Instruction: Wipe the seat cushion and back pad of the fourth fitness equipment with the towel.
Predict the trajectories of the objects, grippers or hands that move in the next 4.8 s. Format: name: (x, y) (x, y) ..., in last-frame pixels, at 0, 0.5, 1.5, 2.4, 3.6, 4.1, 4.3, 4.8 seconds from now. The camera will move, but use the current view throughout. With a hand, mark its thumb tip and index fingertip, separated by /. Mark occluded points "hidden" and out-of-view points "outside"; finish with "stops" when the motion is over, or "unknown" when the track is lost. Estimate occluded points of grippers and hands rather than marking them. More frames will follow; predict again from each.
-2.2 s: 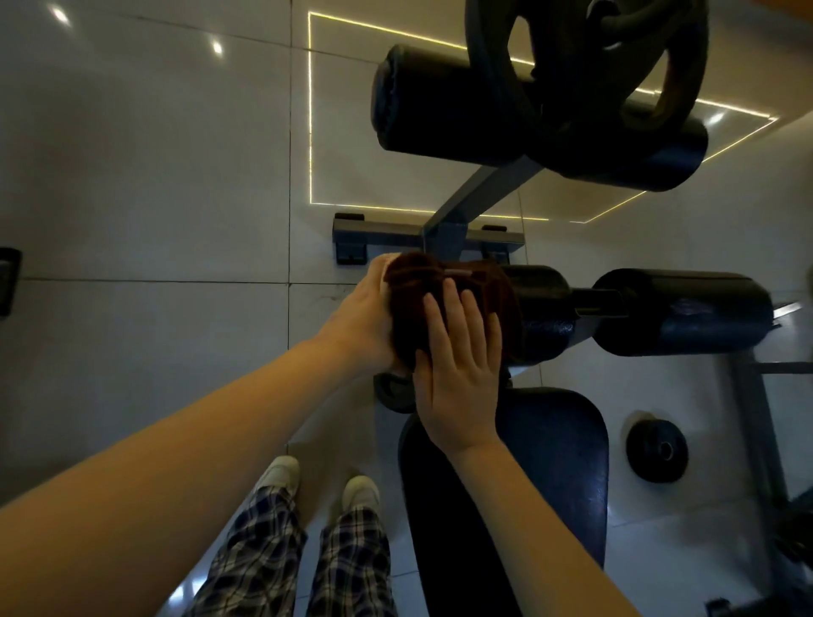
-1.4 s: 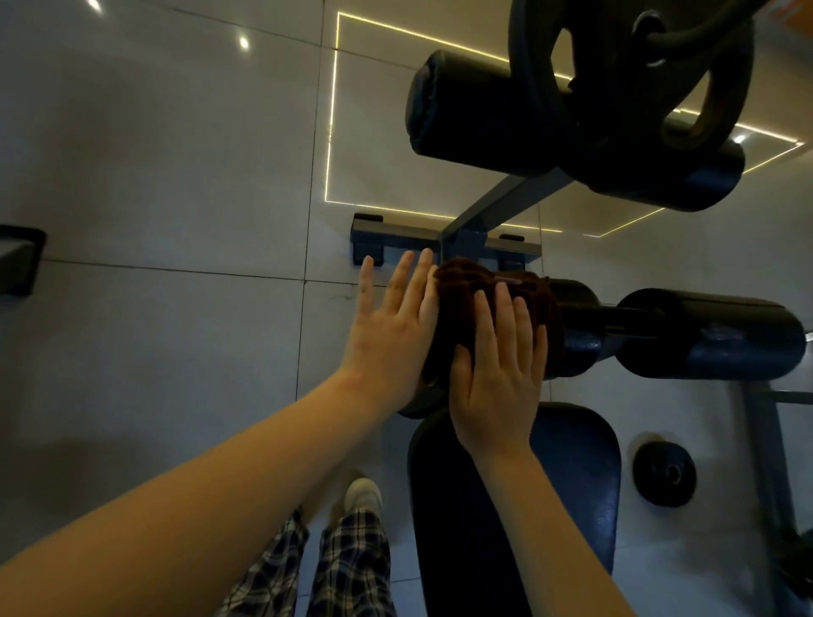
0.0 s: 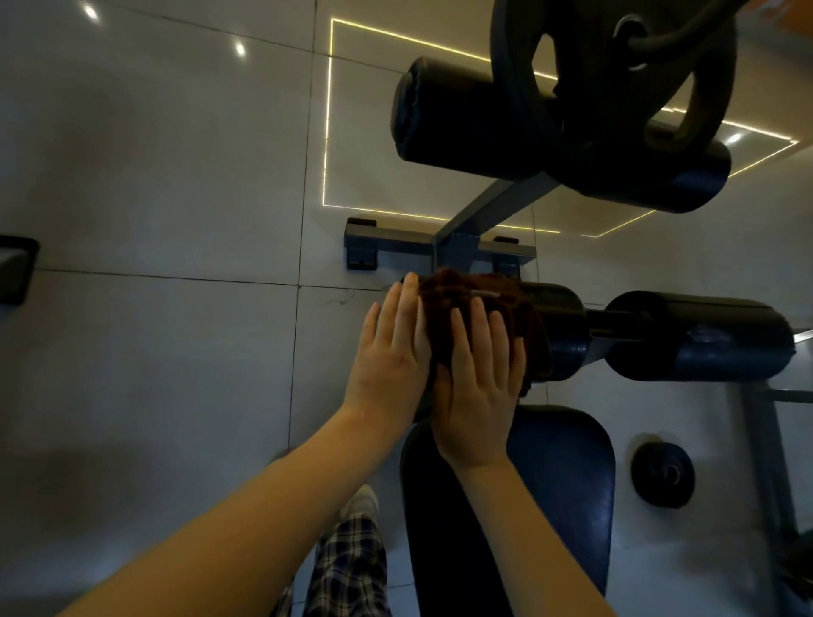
dark red-brown towel: (483, 321) (469, 278) (454, 276) (475, 272) (457, 287) (521, 301) (517, 287) (523, 303)
left hand: (419, 352)/(424, 286) (427, 364)/(420, 291) (431, 373)/(416, 287) (429, 371)/(416, 288) (427, 387)/(414, 289) (440, 374)/(433, 270) (444, 371)/(426, 267) (443, 376)/(427, 281)
right hand: (443, 352)/(455, 311) (451, 290)/(440, 289) (436, 257)/(435, 289) (462, 268)/(455, 291) (440, 254)/(444, 292) (504, 305)/(508, 285) (503, 261)/(512, 292) (498, 281)/(492, 281)

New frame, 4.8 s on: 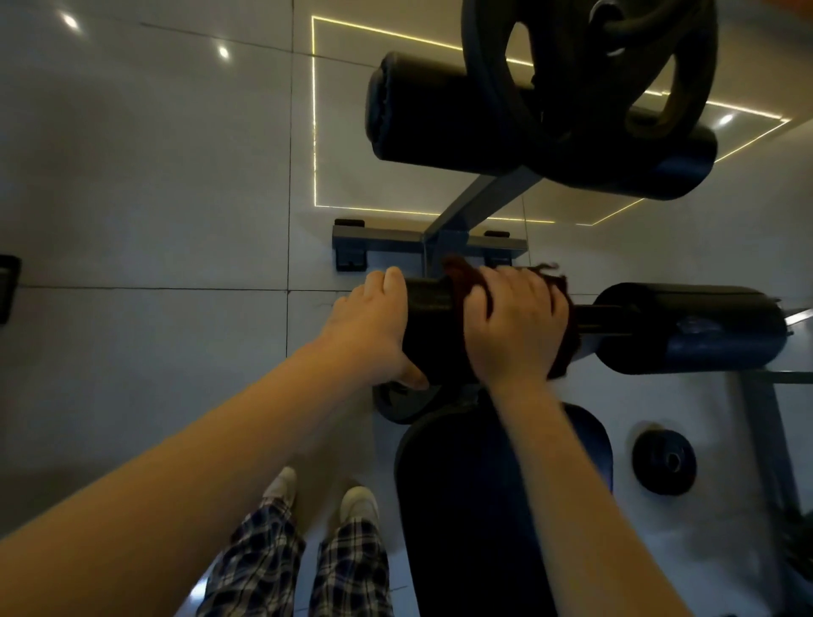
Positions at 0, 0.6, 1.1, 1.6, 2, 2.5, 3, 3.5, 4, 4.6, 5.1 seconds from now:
dark red-brown towel: (506, 303) (496, 310) (498, 307) (494, 312) (492, 317) (456, 291) (495, 299) (521, 312) (523, 291) (598, 409) (748, 397)
left hand: (426, 382)/(407, 284) (431, 363)/(403, 296) (439, 342)/(413, 291) (432, 332)/(404, 260) (392, 366)/(389, 284) (412, 373)/(405, 270) (405, 359)/(404, 274) (399, 371)/(402, 275) (441, 387)/(420, 251) (672, 376)/(693, 353) (811, 342)/outside
right hand: (478, 282)/(474, 281) (469, 329)/(480, 291) (474, 297)/(472, 274) (460, 306)/(470, 277) (457, 318)/(470, 278) (437, 253)/(437, 289) (488, 262)/(489, 282) (494, 346)/(517, 307) (546, 275)/(532, 281) (666, 341)/(609, 328) (760, 398)/(785, 380)

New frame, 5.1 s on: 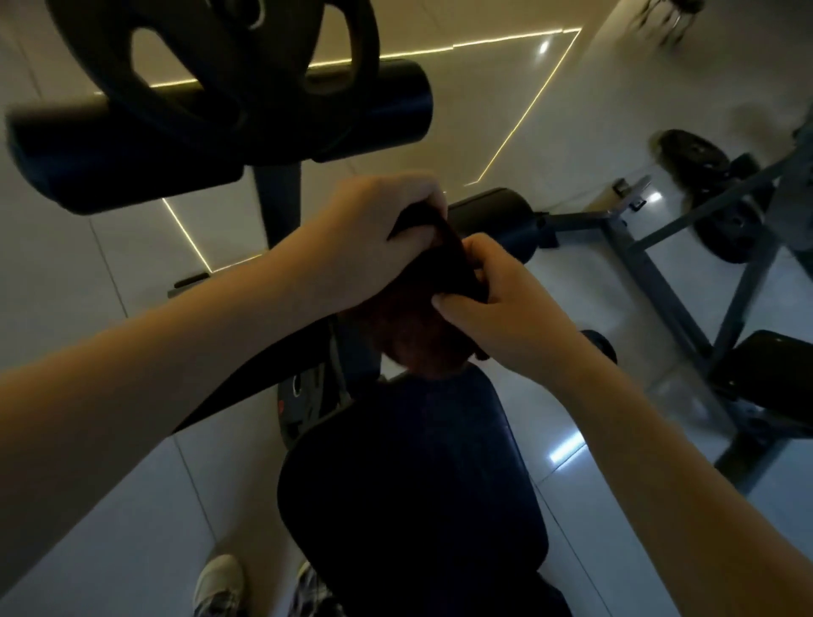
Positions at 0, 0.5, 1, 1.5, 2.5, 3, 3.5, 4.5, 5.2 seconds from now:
dark red-brown towel: (417, 299) (487, 151) (443, 246) (429, 242) (437, 240) (439, 234) (442, 241) (486, 209) (504, 206)
left hand: (429, 225)/(444, 222) (481, 119)/(479, 92) (413, 330)/(415, 239) (421, 291)/(382, 234) (410, 293)/(385, 214) (415, 309)/(377, 233) (415, 299)/(390, 220) (419, 309)/(383, 227) (415, 312)/(380, 234)
right hand: (431, 294)/(438, 269) (511, 147)/(491, 128) (447, 293)/(448, 244) (403, 241)/(406, 219) (416, 261)/(423, 224) (403, 206)/(412, 215) (422, 277)/(428, 238) (482, 196)/(489, 186) (504, 197)/(505, 186)

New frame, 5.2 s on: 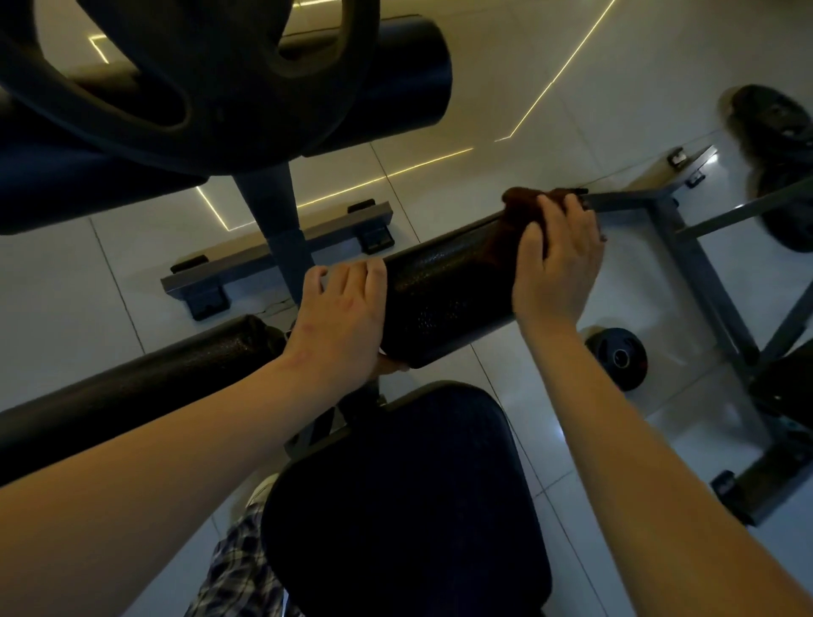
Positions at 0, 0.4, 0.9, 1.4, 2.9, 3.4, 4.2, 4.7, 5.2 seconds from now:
dark red-brown towel: (536, 232) (536, 250) (510, 270) (500, 273) (488, 295) (530, 279) (549, 268) (521, 277) (495, 308)
left hand: (412, 365)/(375, 264) (414, 369)/(388, 243) (406, 356)/(449, 241) (406, 359)/(456, 240) (403, 347)/(467, 231) (408, 352)/(453, 224) (414, 360)/(482, 243) (394, 351)/(463, 239) (399, 350)/(499, 270)
right hand: (537, 225)/(541, 201) (519, 260)/(544, 224) (486, 288)/(528, 260) (467, 283)/(525, 255) (433, 300)/(489, 275) (490, 272)/(549, 255) (560, 254)/(605, 245) (492, 272)/(548, 248) (442, 316)/(495, 296)

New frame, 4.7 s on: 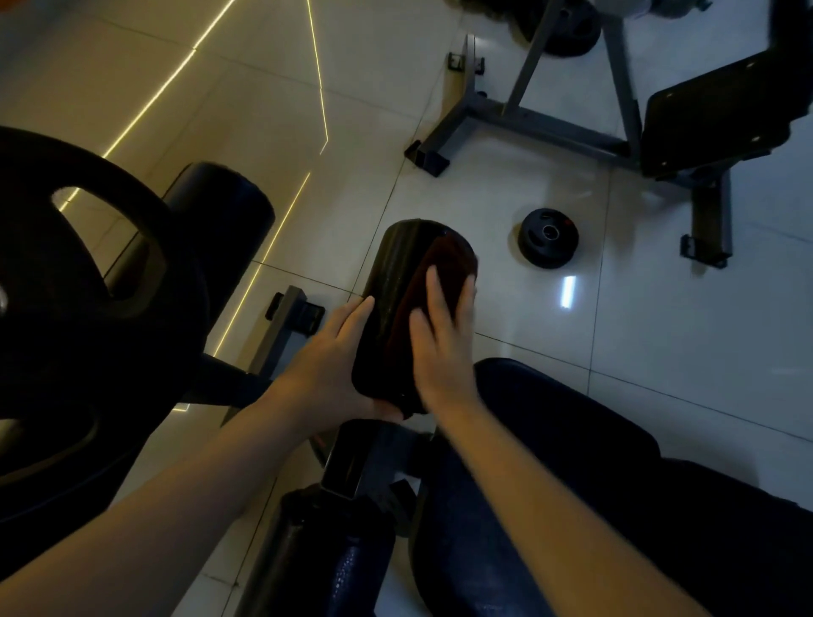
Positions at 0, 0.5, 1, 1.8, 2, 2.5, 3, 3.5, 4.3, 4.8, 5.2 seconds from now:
dark red-brown towel: (434, 290) (439, 332) (450, 266) (442, 259) (432, 321) (452, 260) (422, 341) (449, 265) (451, 279) (456, 260) (465, 255)
left hand: (402, 419)/(373, 294) (405, 412)/(416, 301) (422, 416)/(394, 295) (402, 414)/(367, 292) (407, 416)/(378, 290) (426, 412)/(380, 293) (396, 408)/(364, 295) (407, 409)/(362, 296) (425, 403)/(374, 298) (428, 402)/(382, 305) (428, 403)/(387, 304)
right hand: (413, 303)/(433, 257) (411, 370)/(431, 323) (447, 248)/(468, 215) (426, 259)/(443, 219) (411, 354)/(430, 304) (447, 256)/(471, 221) (397, 375)/(418, 323) (448, 259)/(474, 225) (427, 279)/(465, 235) (437, 256)/(471, 219) (471, 263)/(475, 238)

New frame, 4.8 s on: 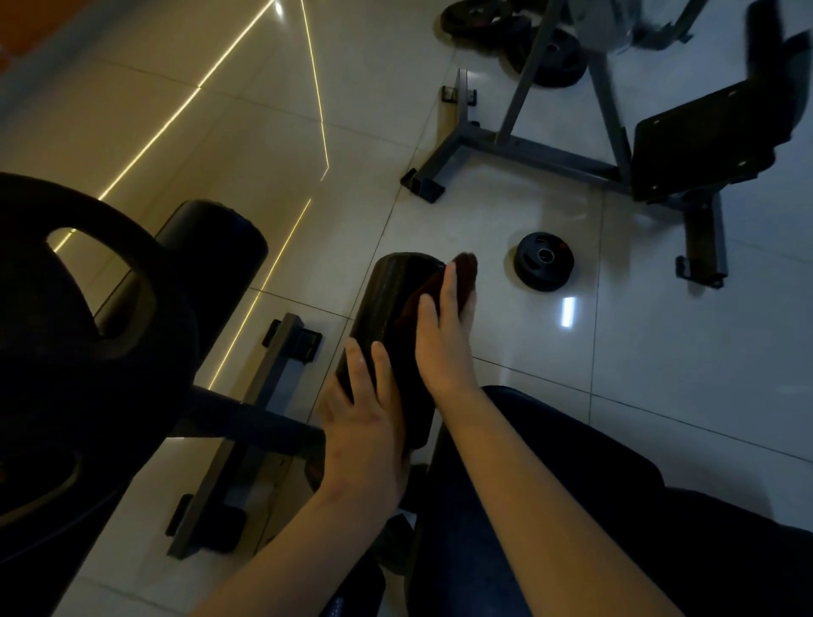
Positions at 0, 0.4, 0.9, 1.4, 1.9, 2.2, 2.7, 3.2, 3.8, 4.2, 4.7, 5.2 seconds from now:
dark red-brown towel: (445, 293) (454, 288) (566, 353) hidden hidden hidden hidden hidden hidden hidden hidden hidden
left hand: (418, 438)/(370, 340) (419, 438)/(375, 339) (509, 392)/(546, 221) unknown
right hand: (425, 289)/(458, 252) (459, 295)/(463, 270) (531, 285)/(524, 257) unknown

